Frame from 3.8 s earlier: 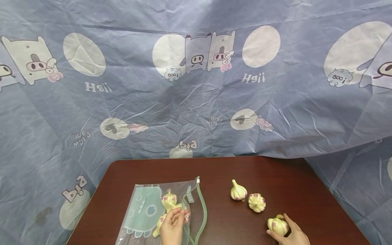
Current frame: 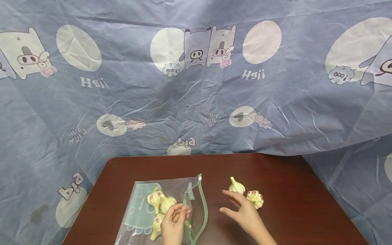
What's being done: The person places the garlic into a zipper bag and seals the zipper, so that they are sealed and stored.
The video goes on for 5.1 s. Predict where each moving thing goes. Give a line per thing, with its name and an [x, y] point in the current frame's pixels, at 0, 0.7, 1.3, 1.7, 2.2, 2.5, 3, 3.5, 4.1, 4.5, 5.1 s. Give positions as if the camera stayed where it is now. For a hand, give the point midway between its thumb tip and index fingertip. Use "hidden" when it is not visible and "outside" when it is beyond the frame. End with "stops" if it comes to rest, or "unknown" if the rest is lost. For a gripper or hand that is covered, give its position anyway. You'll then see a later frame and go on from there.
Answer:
garlic bulb: [255, 199] [255, 199] [255, 199] [255, 200] [255, 200] [255, 200] [225, 203] [199, 214] [193, 218] hidden hidden
right hand: [225, 201] [268, 197] [261, 199] [256, 198] [257, 199] [257, 198] [226, 201] [200, 213] [193, 221] unknown

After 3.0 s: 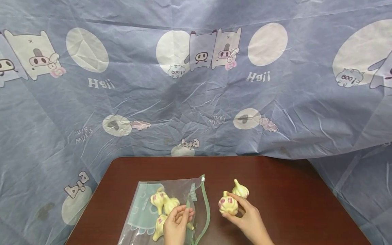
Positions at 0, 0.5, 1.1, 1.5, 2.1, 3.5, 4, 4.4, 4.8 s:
garlic bulb: [228, 206] [202, 216] [196, 220] hidden hidden hidden hidden hidden hidden
right hand: [229, 204] [203, 215] [196, 223] unknown

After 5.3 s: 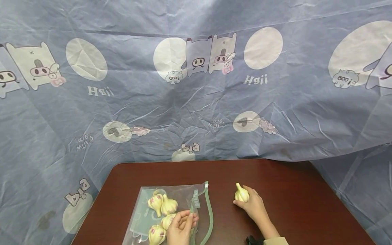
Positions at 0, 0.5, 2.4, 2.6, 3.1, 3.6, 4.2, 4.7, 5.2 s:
garlic bulb: [242, 195] [239, 199] [198, 225] hidden hidden hidden hidden hidden hidden
right hand: [243, 194] [239, 196] [199, 228] unknown

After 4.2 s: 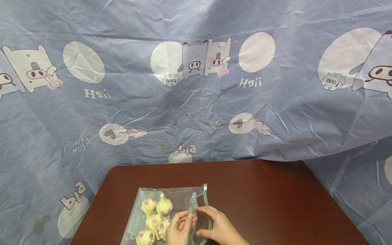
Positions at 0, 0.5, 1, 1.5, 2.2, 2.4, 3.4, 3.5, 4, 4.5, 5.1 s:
left hand: [195, 213] [196, 213] [196, 214] [198, 216] [203, 219] [206, 222] unknown
right hand: [200, 221] [213, 216] [222, 213] [229, 207] [217, 196] [213, 196] [212, 196] [213, 197] [216, 200] stops

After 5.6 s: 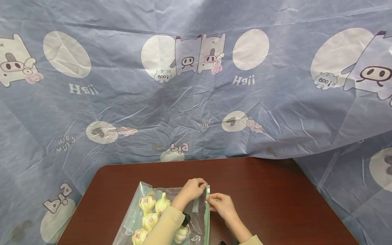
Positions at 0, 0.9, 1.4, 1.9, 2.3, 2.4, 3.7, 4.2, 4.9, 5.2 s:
right hand: [211, 199] [212, 190] [211, 188] [210, 196] [210, 207] [210, 211] outside [213, 242] [212, 215] [213, 215]

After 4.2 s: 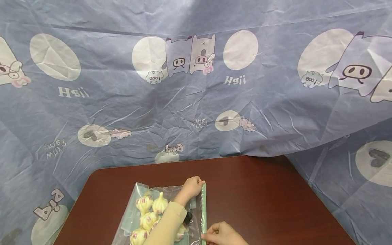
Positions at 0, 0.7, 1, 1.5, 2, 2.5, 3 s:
clear zipper bag with green trim: [164, 217] [164, 217] [165, 217] [169, 218] [175, 218] [177, 217] hidden
garlic bulb: [148, 220] [148, 220] [148, 220] [153, 221] [157, 221] [160, 222] hidden
garlic bulb: [180, 233] [180, 233] [180, 232] [182, 227] [188, 225] [192, 224] hidden
left hand: [207, 185] [208, 184] [205, 179] [183, 184] [152, 198] [140, 213] unknown
right hand: [209, 240] [207, 214] [209, 214] [214, 211] [217, 207] [221, 207] unknown

